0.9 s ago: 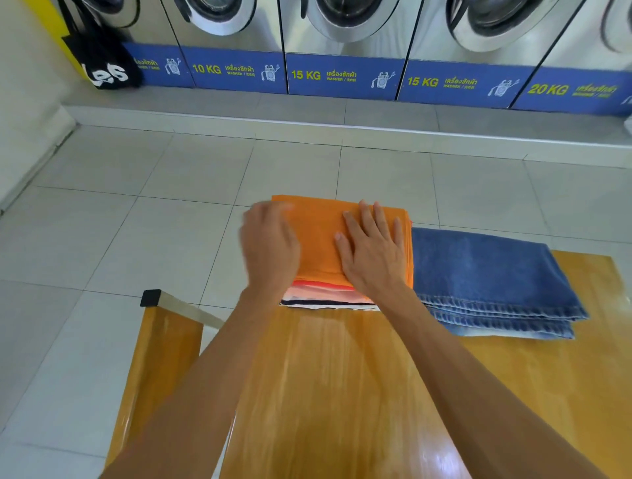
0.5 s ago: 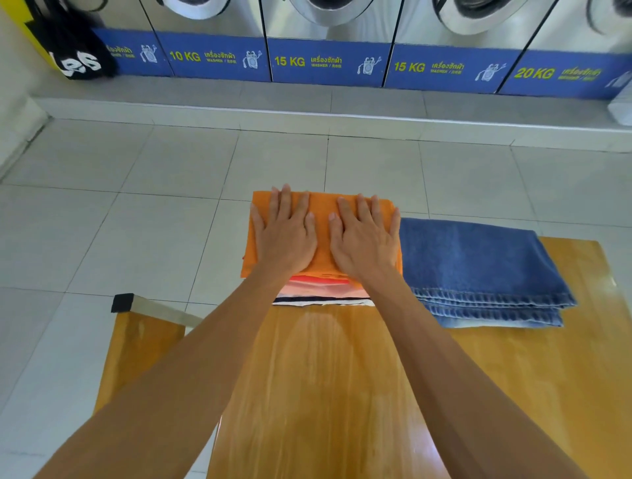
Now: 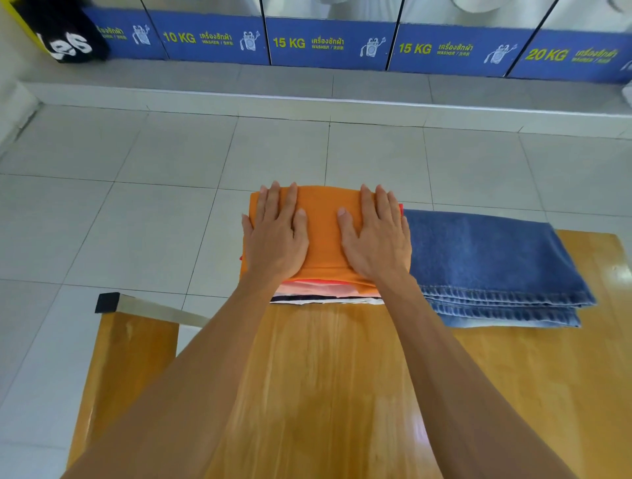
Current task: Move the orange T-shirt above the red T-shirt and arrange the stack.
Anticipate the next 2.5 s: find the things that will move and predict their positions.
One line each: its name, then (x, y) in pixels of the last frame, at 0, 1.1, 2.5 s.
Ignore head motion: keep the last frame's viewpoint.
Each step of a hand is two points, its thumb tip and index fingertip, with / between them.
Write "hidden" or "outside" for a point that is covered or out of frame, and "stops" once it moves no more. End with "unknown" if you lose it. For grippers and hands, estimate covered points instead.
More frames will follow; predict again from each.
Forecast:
left hand: (300, 208)/(290, 182) (312, 224)/(305, 193) (299, 213)/(275, 189)
right hand: (346, 207)/(367, 184) (364, 221)/(372, 194) (340, 218)/(361, 190)

